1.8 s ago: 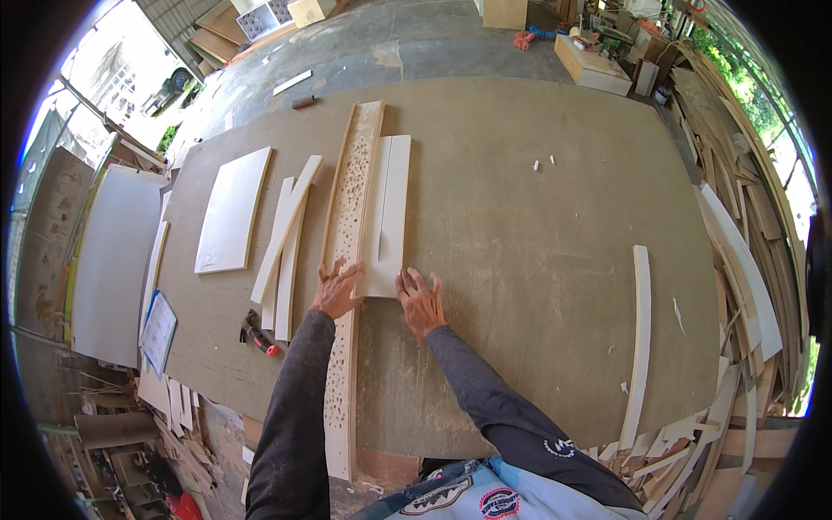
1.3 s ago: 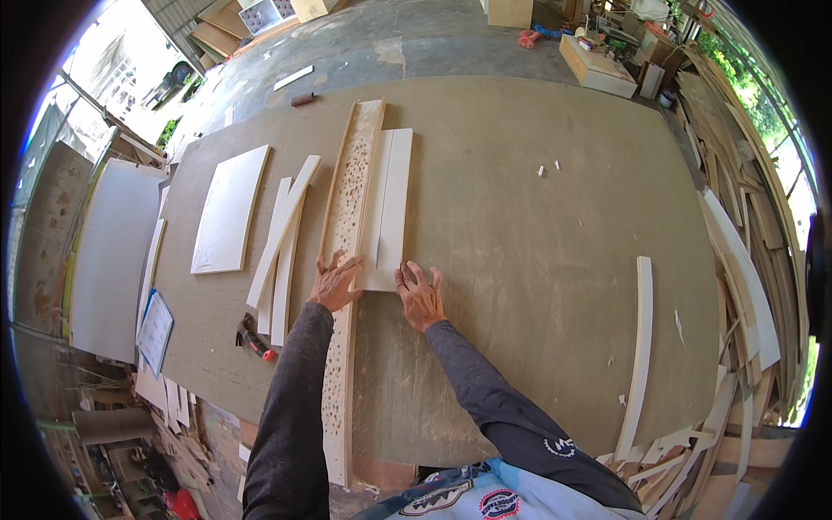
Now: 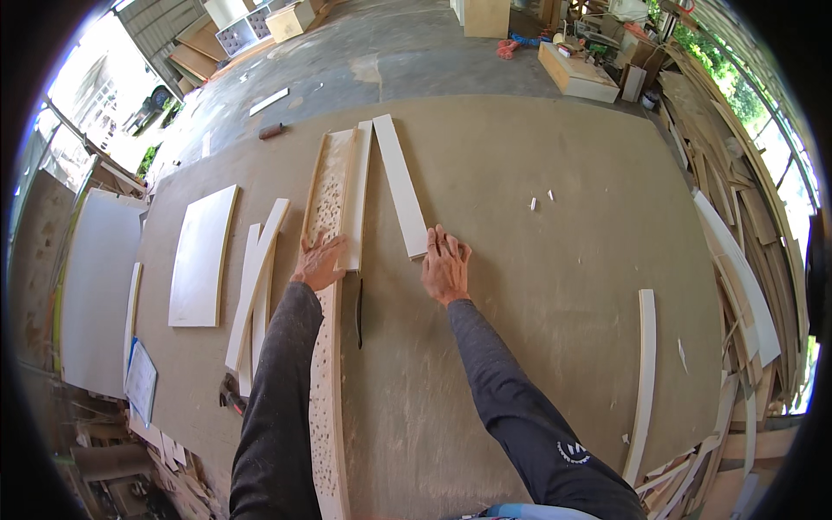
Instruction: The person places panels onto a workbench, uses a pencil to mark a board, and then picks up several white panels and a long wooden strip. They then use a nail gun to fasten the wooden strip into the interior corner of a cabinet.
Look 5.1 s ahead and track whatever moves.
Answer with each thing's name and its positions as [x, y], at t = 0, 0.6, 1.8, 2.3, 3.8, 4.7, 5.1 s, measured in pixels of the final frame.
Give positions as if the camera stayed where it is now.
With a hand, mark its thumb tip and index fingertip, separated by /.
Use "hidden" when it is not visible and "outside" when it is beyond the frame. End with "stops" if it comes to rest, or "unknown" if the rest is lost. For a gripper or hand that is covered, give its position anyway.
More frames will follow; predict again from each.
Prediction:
wide white wooden strip: [400, 185] [400, 184] [513, 422] [517, 419] [579, 421] stops
white strip with brown underside: [359, 195] [341, 181] [254, 281] [254, 281] [254, 281] [269, 290] [268, 282]
left hand: [342, 274]/[344, 243] [331, 223]/[322, 230] [405, 469]/[395, 459] [540, 446]/[505, 430] outside outside outside
right hand: [426, 258]/[431, 233] [408, 257]/[424, 231] [545, 469]/[552, 463] [683, 422]/[677, 421] [382, 468]/[392, 467] [269, 334]/[296, 314] [264, 329]/[293, 311]

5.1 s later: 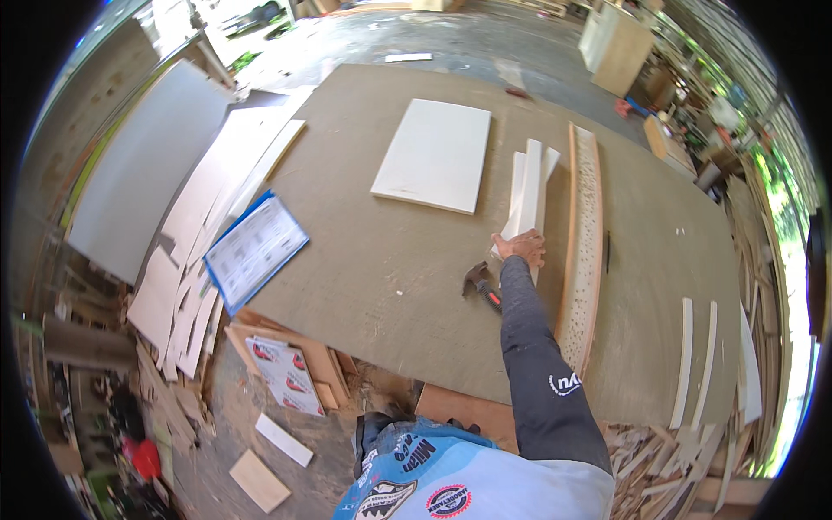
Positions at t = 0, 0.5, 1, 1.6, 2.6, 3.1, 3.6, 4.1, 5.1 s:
white strip with brown underside: [529, 201] [528, 217] [526, 234] [523, 230] [522, 227] [519, 226] [529, 227] [454, 262] [439, 258]
large white rectangular panel: [434, 153] [434, 153] [434, 153] [434, 153] [409, 197] [382, 244] [383, 243] [383, 244] [371, 239]
narrow white wooden strip: [539, 190] [536, 208] [532, 224] [529, 223] [529, 233] stops
narrow white wooden strip: [515, 205] [511, 224] [505, 241] [505, 236] [508, 248] stops
left hand: [345, 479]/[344, 482] [312, 384]/[313, 388] [310, 363]/[304, 368] [375, 208]/[371, 204] [356, 260]/[343, 244] [326, 312]/[310, 302] [323, 304]/[322, 297] [327, 310]/[310, 299] [281, 270]/[295, 270]
right hand: [498, 238]/[539, 234] [509, 275]/[540, 264] [517, 300]/[541, 297] [515, 282]/[541, 276] [431, 280]/[449, 279] [508, 283]/[536, 275] [522, 280]/[546, 277] [440, 300]/[443, 310] [419, 321]/[435, 312]

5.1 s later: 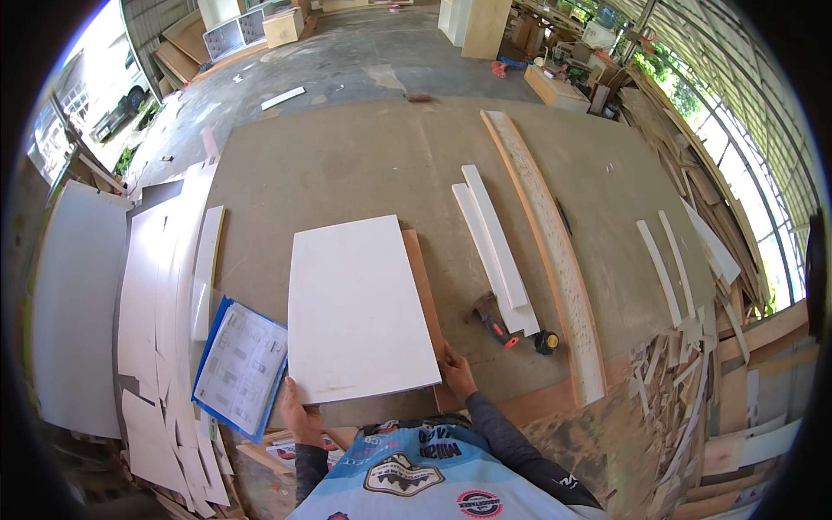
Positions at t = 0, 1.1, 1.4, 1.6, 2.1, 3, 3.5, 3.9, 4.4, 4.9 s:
white strip with brown underside: [421, 292] [418, 250] [419, 273] [422, 272] hidden hidden hidden hidden hidden hidden
large white rectangular panel: [359, 309] [367, 294] [363, 285] [366, 284] stops
left hand: [285, 381]/[297, 373] [310, 364]/[316, 363] [305, 351]/[302, 353] [323, 356]/[306, 353] [353, 362]/[312, 327] [364, 376]/[333, 344] [358, 371]/[329, 340] stops
right hand: [434, 359]/[440, 342] [418, 355]/[431, 335] [410, 372]/[425, 327] [413, 373]/[431, 330] [422, 367]/[433, 323] [434, 366]/[439, 340] [426, 360]/[436, 334] [425, 361]/[436, 335] [431, 362]/[439, 335] [450, 352]/[453, 338]

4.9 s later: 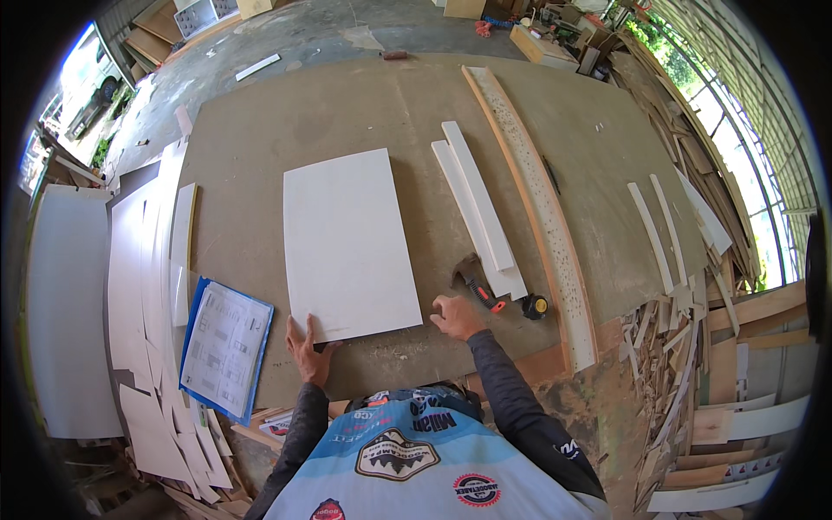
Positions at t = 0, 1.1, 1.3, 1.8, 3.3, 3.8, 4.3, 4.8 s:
right hand: [435, 318]/[438, 303] [475, 293]/[483, 277] stops

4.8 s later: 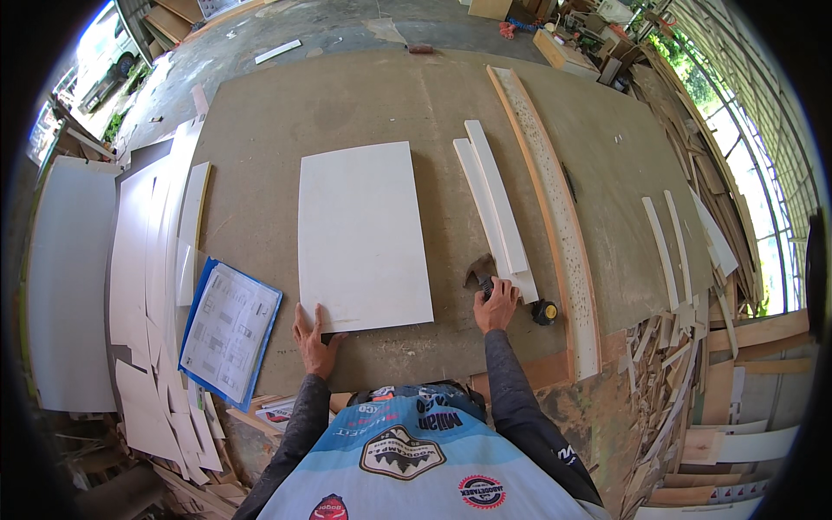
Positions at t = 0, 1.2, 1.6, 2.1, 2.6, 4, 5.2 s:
right hand: [484, 294]/[494, 279] [418, 326]/[432, 296] [424, 326]/[431, 299] [427, 325]/[431, 305] [432, 316]/[431, 303] [430, 325]/[433, 327] [417, 311]/[423, 308]

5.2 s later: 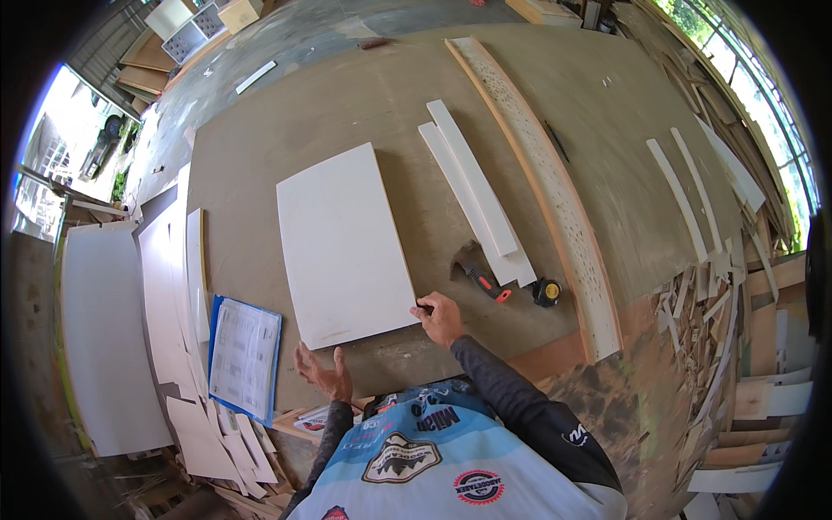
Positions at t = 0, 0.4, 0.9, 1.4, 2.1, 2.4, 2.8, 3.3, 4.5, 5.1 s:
narrow white wooden strip: [474, 177] [474, 177] [465, 171] [415, 197] [378, 226] [441, 201] [432, 216] [432, 216] [431, 217] [447, 210]
narrow white wooden strip: [463, 201] [463, 201] [457, 198] [418, 216] [302, 294] [290, 284] [292, 273] [278, 277] [291, 259] [290, 252]
narrow white wooden strip: [494, 225] [494, 225] [482, 213] [425, 235] [366, 265] [423, 242] [401, 243] [401, 243] [401, 243] [417, 228]
left hand: [338, 352]/[302, 342] [347, 349]/[338, 343] [345, 373]/[346, 366] [361, 336]/[366, 321] [313, 318]/[321, 317] [323, 311]/[300, 310] [324, 306]/[305, 305] [295, 299]/[308, 293] [296, 288]/[294, 295] [334, 318]/[302, 308]
right hand: [412, 310]/[420, 305] [422, 286]/[428, 281] [477, 243]/[502, 207] [437, 263]/[435, 241] [390, 300]/[409, 273] [442, 267]/[466, 246] [396, 301]/[414, 274] [382, 332]/[397, 278] [426, 299]/[436, 273] [449, 286]/[459, 259]

